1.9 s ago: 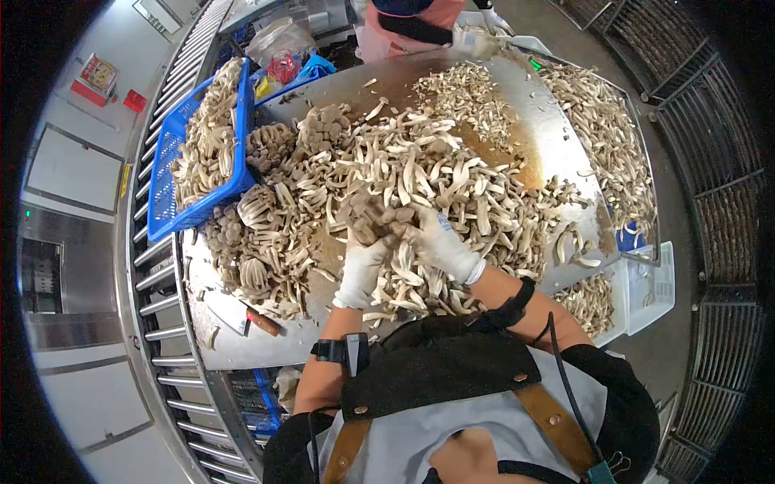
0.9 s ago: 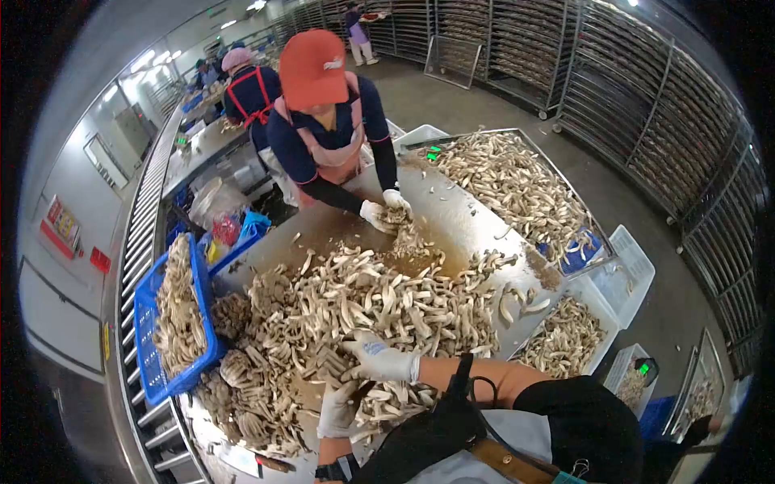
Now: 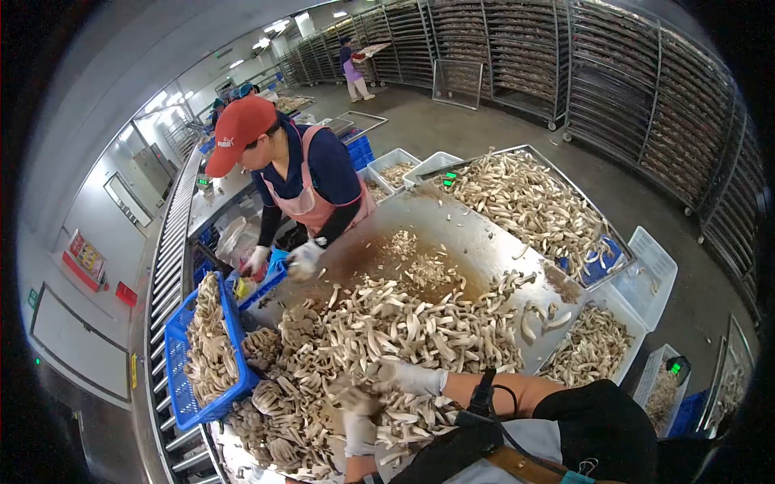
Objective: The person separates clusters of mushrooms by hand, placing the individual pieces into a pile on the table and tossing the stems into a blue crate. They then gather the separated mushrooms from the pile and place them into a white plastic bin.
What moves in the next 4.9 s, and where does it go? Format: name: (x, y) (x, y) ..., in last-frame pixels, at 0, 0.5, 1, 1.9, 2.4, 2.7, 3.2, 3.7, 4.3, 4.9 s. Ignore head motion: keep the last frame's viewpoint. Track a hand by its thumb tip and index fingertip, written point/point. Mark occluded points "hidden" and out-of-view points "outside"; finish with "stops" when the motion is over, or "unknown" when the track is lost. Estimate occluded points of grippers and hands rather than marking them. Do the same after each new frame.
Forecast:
brown mushroom cluster: (356, 394) (372, 385) (378, 389) (367, 397) (374, 407) hidden hidden hidden hidden hidden
pile of separated mushrooms: (426, 335) (426, 335) (426, 335) (426, 335) (426, 335) (405, 360) (442, 346) (420, 275) stops
left hand: (367, 394)/(366, 391) (377, 394)/(370, 384) (383, 399)/(378, 384) (380, 399)/(379, 391) (396, 417)/(397, 408) (356, 430)/(352, 425) (403, 413)/(393, 394) (287, 448)/(267, 446) (303, 444)/(299, 432) (314, 437)/(306, 424)
right hand: (383, 385)/(367, 375) (382, 384)/(378, 345) (383, 394)/(369, 376) (380, 390)/(374, 386) (382, 407)/(372, 380) (381, 395)/(385, 358) (411, 424)/(415, 412) (329, 413)/(330, 405) (309, 424)/(309, 402) (316, 430)/(315, 412)

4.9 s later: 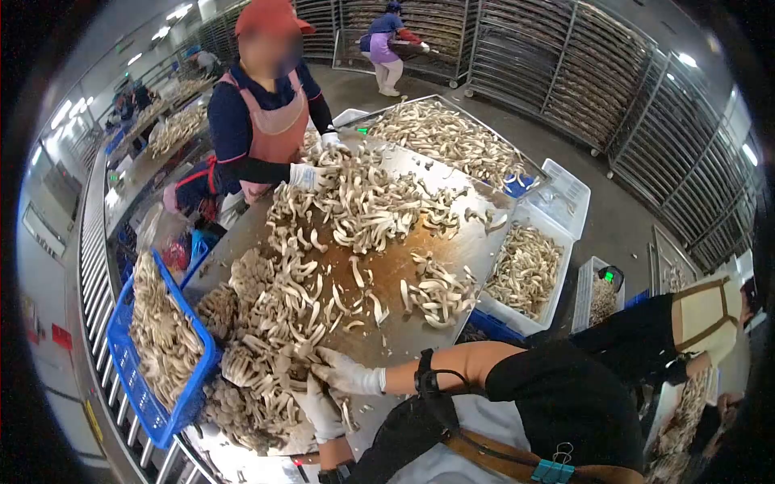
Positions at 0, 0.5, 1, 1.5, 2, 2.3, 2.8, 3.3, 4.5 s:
pile of separated mushrooms: (369, 208) (369, 208) (369, 208) (369, 208) (369, 208) (369, 208) (369, 208) (340, 227) (355, 214)
left hand: (317, 371)/(302, 361) (305, 377)/(298, 365) (294, 391)/(296, 383) (316, 383)/(312, 376) (328, 390)/(312, 368) (325, 392)/(318, 377) (295, 394)/(278, 401) (251, 418)/(244, 428) (350, 330)/(344, 330)
right hand: (313, 366)/(304, 348) (307, 380)/(297, 365) (332, 341)/(321, 331) (320, 377)/(312, 356) (314, 380)/(303, 340) (317, 384)/(306, 356) (352, 423)/(344, 422) (326, 286)/(317, 282) (380, 276)/(379, 258)

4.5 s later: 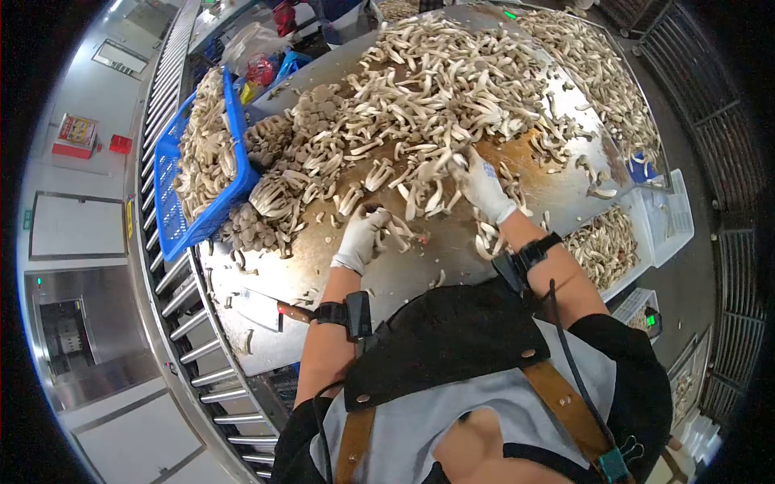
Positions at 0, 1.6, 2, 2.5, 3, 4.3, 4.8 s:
white-stemmed mushroom cluster: (275, 195) (275, 195) (275, 195) (271, 197) (303, 216) (387, 192) (380, 207)
pile of separated mushrooms: (460, 91) (470, 78) (450, 101) (443, 83) (450, 94) (450, 94) (440, 99)
left hand: (387, 214)/(382, 210) (448, 158)/(429, 135) (362, 203)/(338, 198) (276, 193)/(255, 179) (296, 201)/(290, 191) (400, 194)/(389, 172) (369, 177)/(362, 168)
right hand: (452, 172)/(462, 150) (464, 134)/(464, 134) (419, 190)/(422, 171) (417, 132)/(417, 125) (318, 200)/(328, 187) (423, 161)/(415, 159) (435, 174)/(441, 149)

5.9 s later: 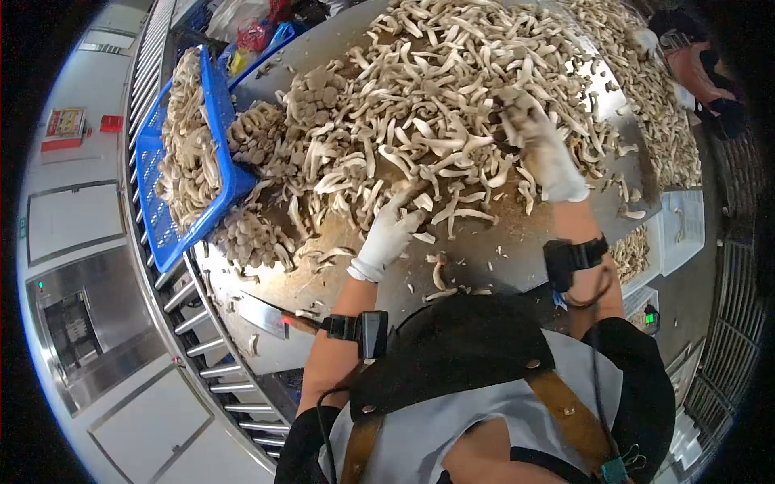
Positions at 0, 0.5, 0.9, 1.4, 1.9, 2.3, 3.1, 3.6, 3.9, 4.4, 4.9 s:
pile of separated mushrooms: (460, 97) (465, 100) (468, 102) (457, 98) (453, 102) (470, 82) (478, 81) stops
left hand: (424, 212)/(421, 182) (344, 181)/(330, 156) (379, 187)/(367, 175) (373, 202)/(358, 183) (299, 199)/(298, 198) (306, 165)/(290, 158) (361, 186)/(353, 164) (389, 213)/(384, 188) (348, 219)/(363, 204) (390, 235)/(389, 211) (409, 238)/(413, 217)
right hand: (507, 123)/(500, 104) (557, 110)/(558, 89) (500, 147)/(504, 122) (419, 177)/(421, 154) (370, 238)/(366, 220) (441, 128)/(427, 115) (384, 181)/(377, 136) (406, 225)/(405, 171) (407, 237)/(398, 190) (419, 217)/(414, 198) (416, 235)/(411, 227)

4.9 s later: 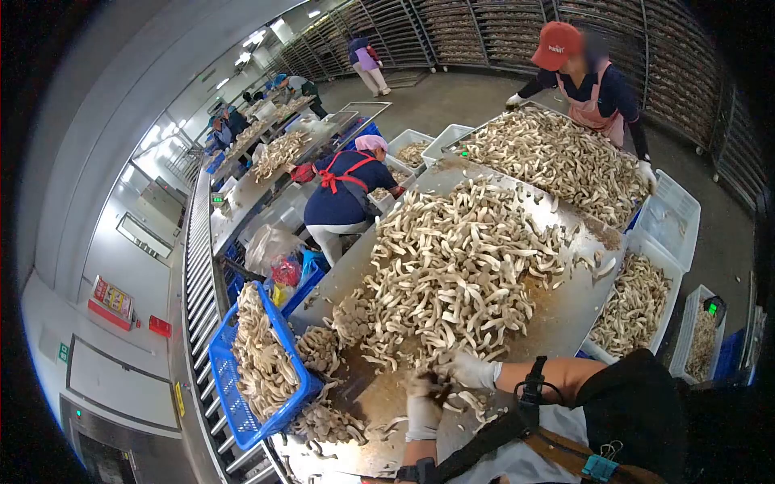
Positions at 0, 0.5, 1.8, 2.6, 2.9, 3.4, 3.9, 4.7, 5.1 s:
large grey-capped mushroom cluster: (321, 423) (321, 423) (328, 417) (364, 378) (427, 416) (451, 395) (431, 382) (434, 400) (437, 401)
pile of separated mushrooms: (458, 266) (458, 266) (435, 275) (450, 277) stops
left hand: (432, 380)/(431, 368) (428, 385)/(424, 375) (313, 394)/(303, 386) (349, 405)/(318, 382) (419, 435)/(404, 406) (452, 421)/(436, 393) (439, 409)/(437, 401) (433, 419)/(435, 406) (441, 417)/(443, 412)
right hand: (434, 375)/(432, 374) (430, 374)/(423, 364) (422, 335)/(420, 332) (338, 400)/(337, 354) (426, 433)/(399, 397) (454, 411)/(437, 403) (433, 396)/(429, 385) (454, 366)/(453, 354) (438, 406)/(436, 390)

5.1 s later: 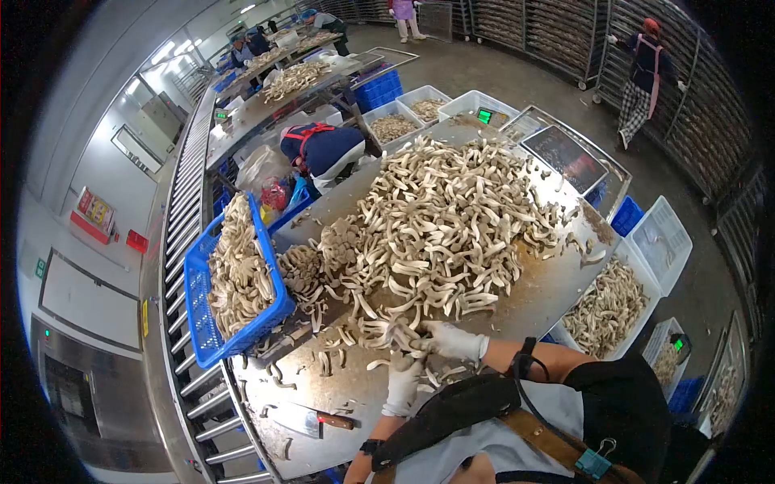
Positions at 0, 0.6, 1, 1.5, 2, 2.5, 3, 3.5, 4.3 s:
large grey-capped mushroom cluster: (409, 344) (415, 359) (401, 352) (404, 345) (404, 347) (408, 355) (364, 346) (362, 348) (372, 330)
left hand: (418, 354)/(420, 350) (411, 358)/(418, 358) (394, 354)/(400, 351) (402, 349)/(405, 339) (406, 352)/(401, 340) (421, 368)/(423, 349) (373, 351)/(366, 343) (376, 353)/(374, 352) (379, 329)/(378, 324)
right hand: (418, 341)/(417, 325) (423, 353)/(425, 341) (421, 356)/(415, 337) (418, 358)/(409, 335) (428, 352)/(416, 334) (415, 356)/(405, 338) (438, 294)/(436, 275) (399, 327)/(396, 314) (385, 322)/(386, 305)

